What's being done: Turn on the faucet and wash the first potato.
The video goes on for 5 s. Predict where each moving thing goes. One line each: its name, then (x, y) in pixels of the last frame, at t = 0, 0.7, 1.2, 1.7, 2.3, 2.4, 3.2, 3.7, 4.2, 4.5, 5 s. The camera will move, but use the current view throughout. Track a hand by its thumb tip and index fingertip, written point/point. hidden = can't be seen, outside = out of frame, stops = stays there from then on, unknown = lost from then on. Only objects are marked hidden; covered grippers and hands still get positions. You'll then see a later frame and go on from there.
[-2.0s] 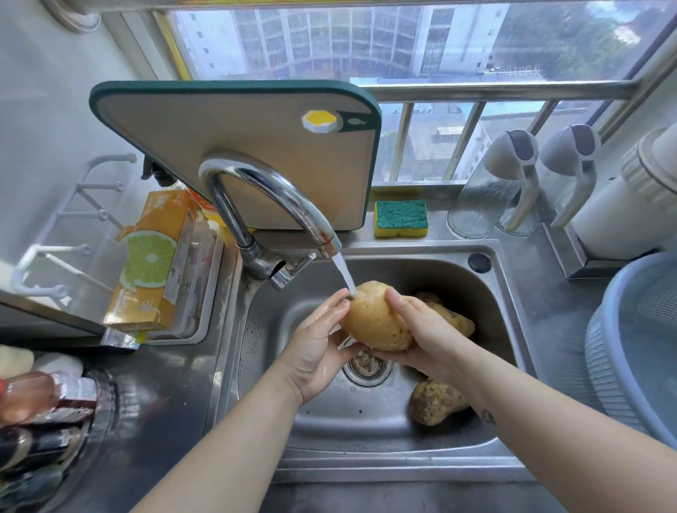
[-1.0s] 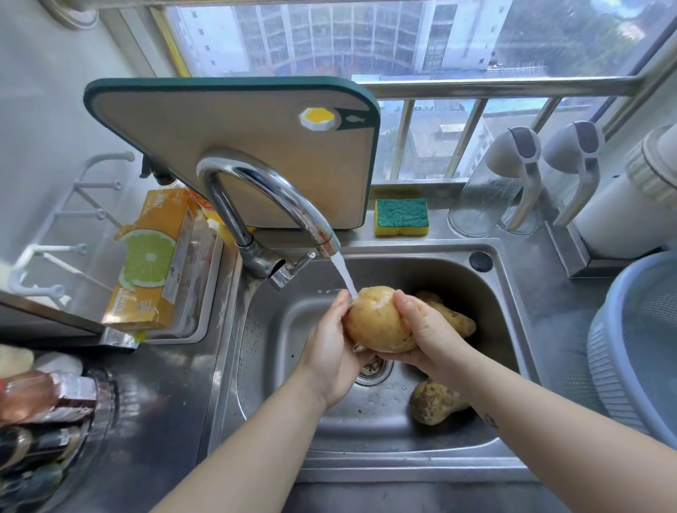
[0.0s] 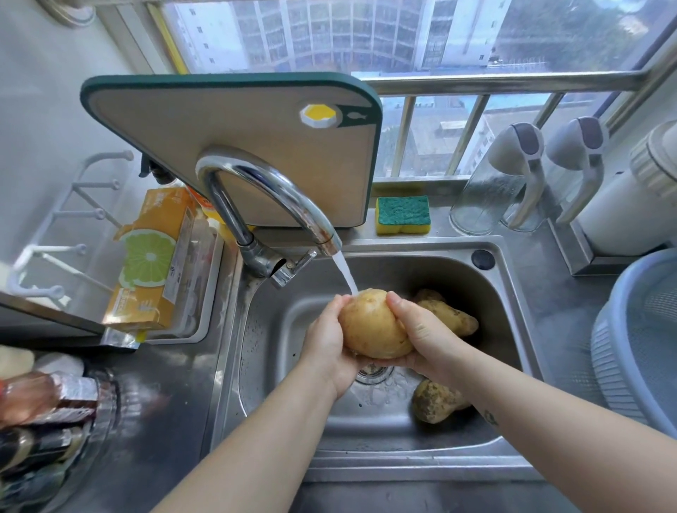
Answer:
large oval yellow potato: (376, 324) (381, 322) (384, 304) (373, 308) (365, 311) (362, 315) (350, 322) (349, 314) (350, 306) stops
left hand: (345, 293)/(365, 294) (346, 286)/(360, 284) (370, 280)/(369, 268) (355, 290)/(365, 278) (370, 301)/(369, 282) (377, 312)/(370, 291) (325, 283)/(347, 303) (327, 278)/(334, 279) (333, 269)/(339, 269) (330, 268)/(340, 269) (328, 263)/(338, 264)
right hand: (379, 289)/(365, 304) (387, 283)/(370, 310) (394, 273)/(380, 284) (380, 274)/(382, 274) (383, 271)/(379, 270) (379, 277)/(370, 268) (354, 302)/(346, 280) (345, 291)/(339, 282) (347, 300)/(342, 269) (345, 298)/(342, 265) (339, 289)/(340, 260)

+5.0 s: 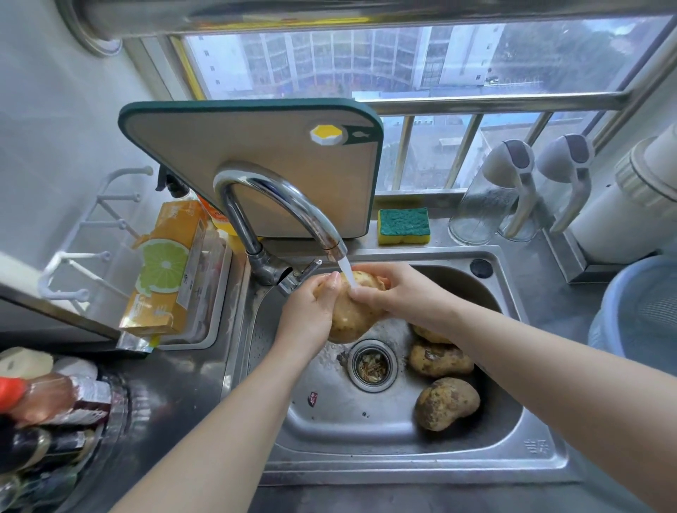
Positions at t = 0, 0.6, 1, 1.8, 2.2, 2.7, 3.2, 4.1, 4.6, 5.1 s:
large oval yellow potato: (352, 307) (357, 314) (356, 328) (352, 322) (345, 314) (349, 324) (357, 318) (348, 317) (358, 312) (352, 305)
left hand: (333, 269)/(342, 271) (328, 282)/(342, 281) (351, 314)/(345, 295) (333, 293)/(345, 300) (333, 283)/(353, 287) (340, 301)/(326, 278) (333, 280)/(371, 290) (331, 275)/(350, 286) (326, 280)/(339, 283) (370, 291)/(351, 269)
right hand: (344, 294)/(344, 267) (335, 316)/(362, 267) (365, 291)/(349, 298) (348, 287)/(338, 299) (343, 291)/(330, 290) (350, 288)/(336, 309) (372, 286)/(357, 282) (353, 278)/(341, 290) (355, 259)/(348, 273) (351, 265)/(340, 281)

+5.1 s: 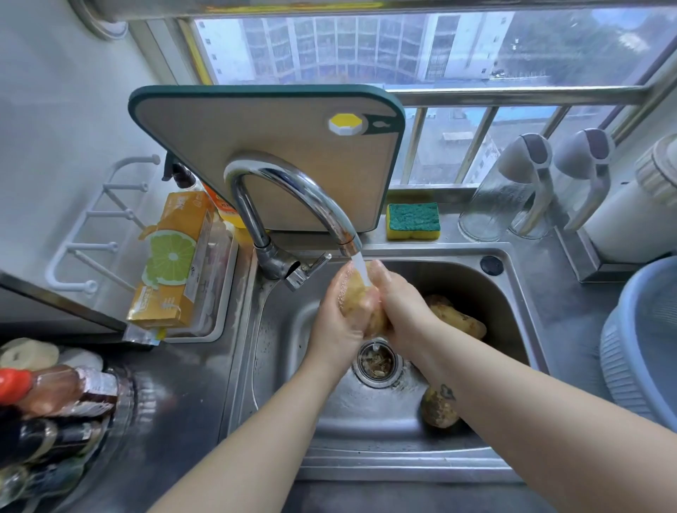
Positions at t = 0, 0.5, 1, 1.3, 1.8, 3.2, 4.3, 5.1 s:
large oval yellow potato: (363, 301) (353, 296) (372, 295) (371, 307) (362, 315) (373, 311) (367, 326) (373, 324)
left hand: (383, 288)/(362, 265) (342, 280)/(358, 274) (387, 271)/(373, 257) (386, 282)/(382, 264) (334, 272)/(355, 291) (344, 268)/(369, 283) (358, 278)/(368, 282) (339, 279)/(363, 278)
right hand: (362, 260)/(350, 276) (332, 295)/(363, 251) (380, 273)/(359, 287) (383, 262)/(350, 303) (354, 297)/(364, 269) (354, 299)/(357, 266) (372, 284)/(350, 298) (352, 313)/(361, 281)

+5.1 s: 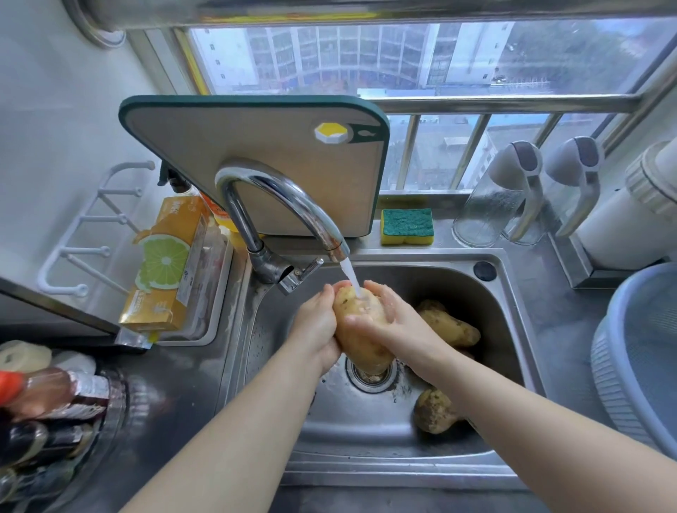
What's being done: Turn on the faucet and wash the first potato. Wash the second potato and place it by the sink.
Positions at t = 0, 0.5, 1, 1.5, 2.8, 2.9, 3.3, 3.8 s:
large oval yellow potato: (363, 329) (344, 311) (366, 334) (354, 296) (208, 368) (206, 367) (181, 369) (184, 375)
left hand: (330, 283)/(353, 284) (320, 292)/(317, 276) (366, 317)/(346, 299) (354, 283)/(345, 266) (231, 382)/(205, 332) (221, 384)/(208, 333) (214, 383)/(208, 332) (343, 388)/(349, 363)
right hand: (341, 319)/(352, 286) (354, 280)/(331, 288) (377, 317)/(357, 319) (364, 278)/(349, 278) (318, 370)/(318, 368) (314, 373)/(314, 371) (316, 372)/(314, 373) (447, 407)/(427, 399)

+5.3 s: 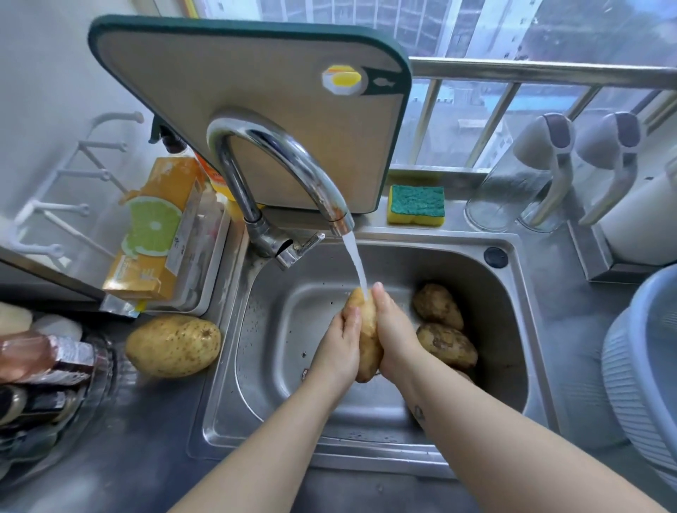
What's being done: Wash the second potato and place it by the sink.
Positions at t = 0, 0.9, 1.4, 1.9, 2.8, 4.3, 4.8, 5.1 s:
elongated yellow potato: (364, 333) (366, 325) (371, 307) (382, 318) (372, 306) (344, 300) (345, 284) (345, 284)
left hand: (359, 302)/(365, 306) (345, 295)/(357, 294) (354, 298)/(358, 297) (366, 267)/(365, 262) (353, 269)/(372, 259) (336, 269)/(319, 264) (329, 252)/(313, 246) (327, 254)/(313, 250)
right hand: (371, 282)/(355, 297) (347, 288)/(348, 294) (392, 266)/(369, 274) (367, 330)/(362, 329) (373, 354)/(377, 326) (364, 282)/(353, 274) (356, 279)/(355, 255) (356, 277)/(356, 256)

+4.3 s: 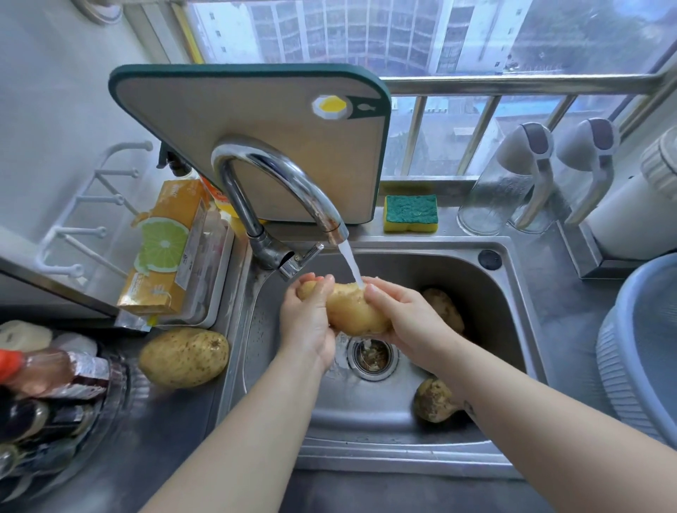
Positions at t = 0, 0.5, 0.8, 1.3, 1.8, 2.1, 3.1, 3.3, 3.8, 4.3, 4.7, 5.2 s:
elongated yellow potato: (345, 307) (345, 291) (344, 291) (339, 297) (341, 296) (338, 293) (367, 302) (359, 305) (357, 312) (368, 300) (376, 316) (364, 300)
left hand: (335, 277)/(319, 273) (328, 261)/(313, 256) (326, 263)/(313, 260) (317, 266)/(304, 264) (321, 268)/(308, 266) (312, 268)/(301, 269) (385, 324)/(358, 285) (375, 312)/(356, 282) (342, 283)/(358, 278) (355, 278)/(361, 272) (366, 282)/(371, 267) (318, 265)/(344, 277)
right hand: (363, 287)/(352, 281) (355, 285)/(353, 263) (354, 284)/(354, 264) (355, 290)/(342, 273) (351, 277)/(344, 272) (346, 289)/(356, 265) (355, 273)/(361, 275) (366, 261)/(353, 277) (345, 293)/(354, 269) (374, 260)/(368, 263) (375, 284)/(369, 307) (353, 323)/(368, 279)

